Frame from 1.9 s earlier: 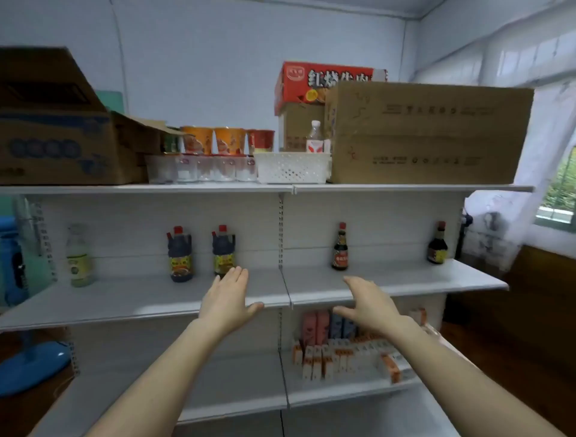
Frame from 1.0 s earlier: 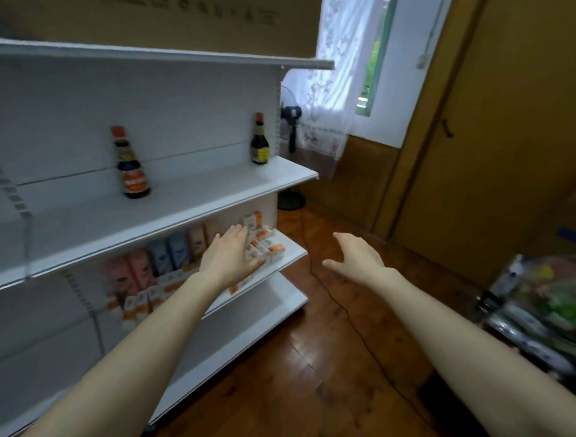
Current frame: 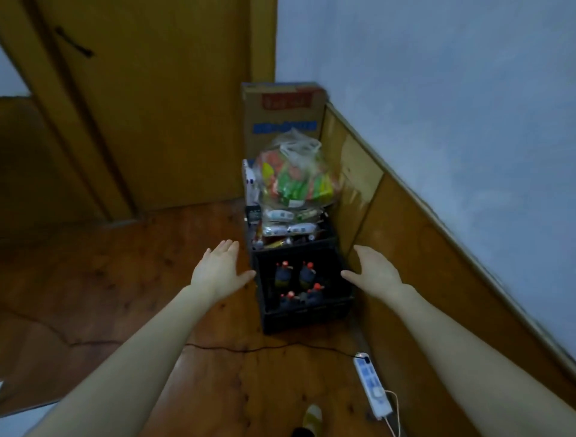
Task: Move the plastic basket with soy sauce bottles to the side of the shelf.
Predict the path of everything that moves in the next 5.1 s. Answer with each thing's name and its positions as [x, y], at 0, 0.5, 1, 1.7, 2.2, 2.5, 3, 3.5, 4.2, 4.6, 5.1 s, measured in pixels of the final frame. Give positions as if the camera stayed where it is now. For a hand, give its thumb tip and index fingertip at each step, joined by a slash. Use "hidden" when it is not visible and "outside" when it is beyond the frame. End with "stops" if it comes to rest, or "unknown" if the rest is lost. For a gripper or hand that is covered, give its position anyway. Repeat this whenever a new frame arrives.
black plastic basket: [301, 287] [301, 287] [301, 287] [301, 296] [303, 295] [303, 294] [286, 276] [230, 266] [134, 384] outside outside
large soy sauce jug with stickered red cap: [289, 302] [289, 302] [289, 302] [289, 302] [289, 302] [288, 303] [276, 288] [225, 298] [190, 419] outside outside
large soy sauce jug with red cap: [314, 296] [314, 296] [314, 296] [314, 296] [314, 296] [315, 294] [309, 271] [266, 253] [183, 319] outside outside
large soy sauce jug with stickered red cap: [283, 274] [283, 274] [283, 274] [283, 274] [283, 274] [282, 272] [262, 250] [187, 251] outside outside hidden
large soy sauce jug with red cap: [307, 275] [307, 275] [307, 275] [307, 275] [307, 275] [307, 271] [295, 246] [233, 228] [103, 339] outside outside
left hand: [255, 268]/[235, 235] [283, 243]/[264, 226] [283, 245]/[268, 236] [268, 286]/[259, 280] [265, 285]/[260, 275] [262, 287]/[254, 277] [236, 270]/[224, 258] [150, 301]/[126, 282] outside outside unknown
right hand: [340, 270]/[354, 242] [346, 232]/[355, 216] [339, 237]/[348, 226] [334, 269]/[343, 258] [340, 270]/[344, 259] [340, 265]/[344, 253] [337, 231]/[339, 216] [283, 193]/[276, 173] [127, 242]/[91, 226] outside unknown

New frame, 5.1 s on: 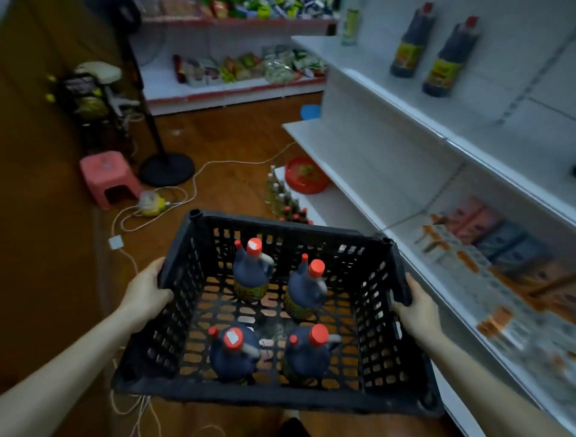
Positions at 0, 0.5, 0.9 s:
black plastic basket: [281, 315] [218, 216] [195, 180]
large soy sauce jug with stickered red cap: [235, 352] [193, 260] [177, 220]
large soy sauce jug with red cap: [310, 352] [249, 247] [222, 207]
large soy sauce jug with stickered red cap: [252, 270] [191, 197] [171, 169]
large soy sauce jug with red cap: [306, 288] [235, 203] [210, 173]
left hand: [171, 294]/[169, 257] [128, 219]/[120, 198] [121, 184]/[112, 171]
right hand: [391, 302]/[405, 271] [295, 195]/[300, 175] [257, 163]/[262, 148]

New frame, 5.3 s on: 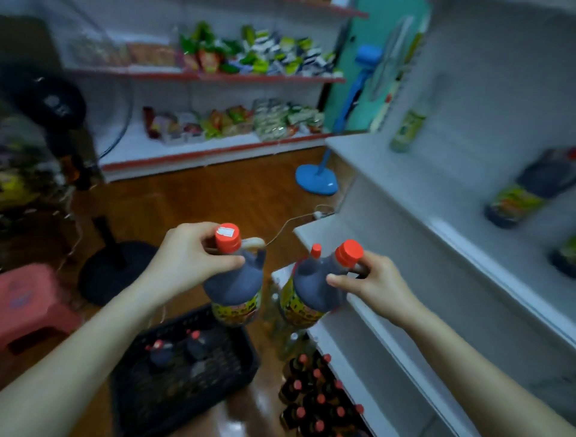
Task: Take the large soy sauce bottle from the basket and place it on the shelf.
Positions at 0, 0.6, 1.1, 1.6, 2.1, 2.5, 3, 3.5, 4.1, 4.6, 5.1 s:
large soy sauce jug with stickered red cap: [235, 279] outside outside outside outside outside outside outside outside outside outside
large soy sauce jug with red cap: [315, 288] outside outside outside outside outside outside outside outside stops
left hand: [245, 259]/[236, 252] outside outside outside outside outside outside outside outside outside outside
right hand: [327, 277]/[331, 266] outside outside outside outside outside outside outside outside outside outside

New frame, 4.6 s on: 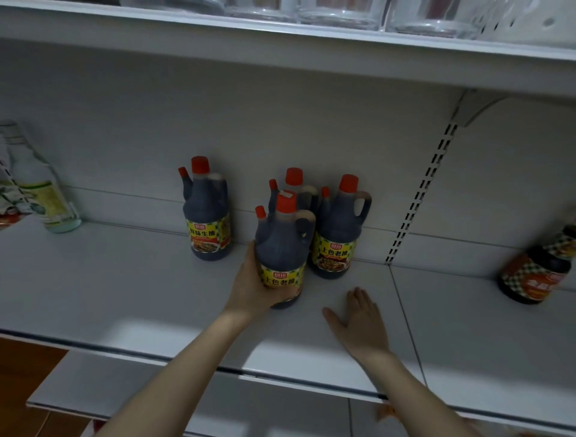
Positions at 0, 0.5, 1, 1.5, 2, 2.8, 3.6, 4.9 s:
left hand: [294, 285]/[268, 238] [294, 295]/[265, 248] [246, 334]/[212, 291] outside outside outside outside outside
right hand: [326, 306]/[351, 285] [326, 307]/[349, 285] [327, 309]/[348, 296] outside outside outside outside outside

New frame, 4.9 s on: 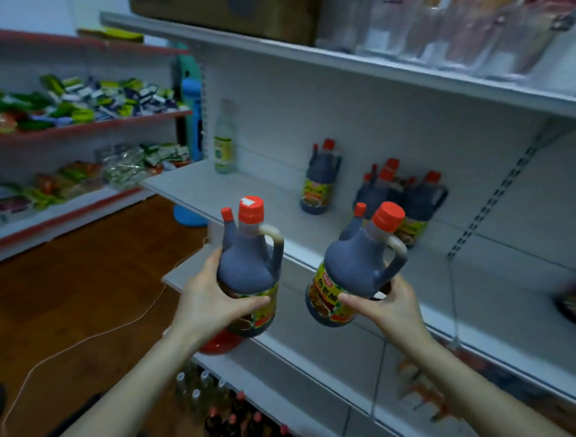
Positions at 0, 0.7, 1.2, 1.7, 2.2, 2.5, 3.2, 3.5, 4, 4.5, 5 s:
large soy sauce jug with stickered red cap: [248, 268] [356, 232] [355, 227] stops
large soy sauce jug with red cap: [355, 268] [439, 243] [425, 236] [421, 226] [416, 225] [413, 223] stops
left hand: [268, 300]/[235, 242] [369, 253]/[346, 217] [369, 247]/[342, 214] [372, 250]/[344, 213] [369, 251]/[344, 213] [370, 249]/[345, 212] [367, 249]/[344, 213] [367, 251]/[344, 213] [364, 260]/[343, 219] [364, 256]/[345, 219] [361, 263]/[340, 241]
right hand: [338, 298]/[355, 263] [418, 267]/[441, 251] [413, 262]/[426, 242] [413, 245]/[419, 238] [395, 252]/[416, 239] [392, 250]/[412, 237] [390, 253]/[412, 237] [389, 253]/[411, 239] [383, 268]/[403, 259] [398, 285]/[411, 284] [397, 285]/[412, 283]

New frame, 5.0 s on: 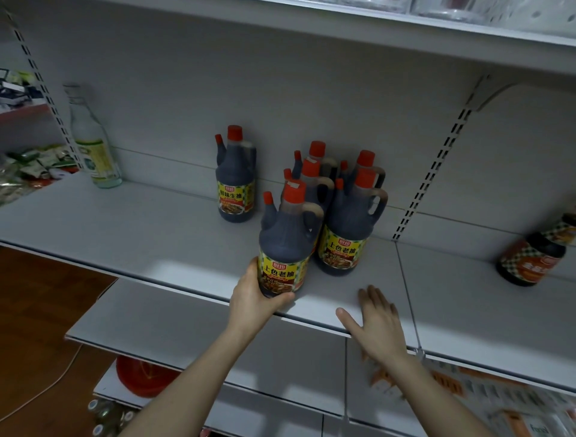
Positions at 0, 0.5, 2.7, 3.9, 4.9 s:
left hand: [297, 294]/[269, 263] [298, 294]/[270, 268] outside outside outside
right hand: [344, 310]/[361, 287] [342, 307]/[360, 292] outside outside outside

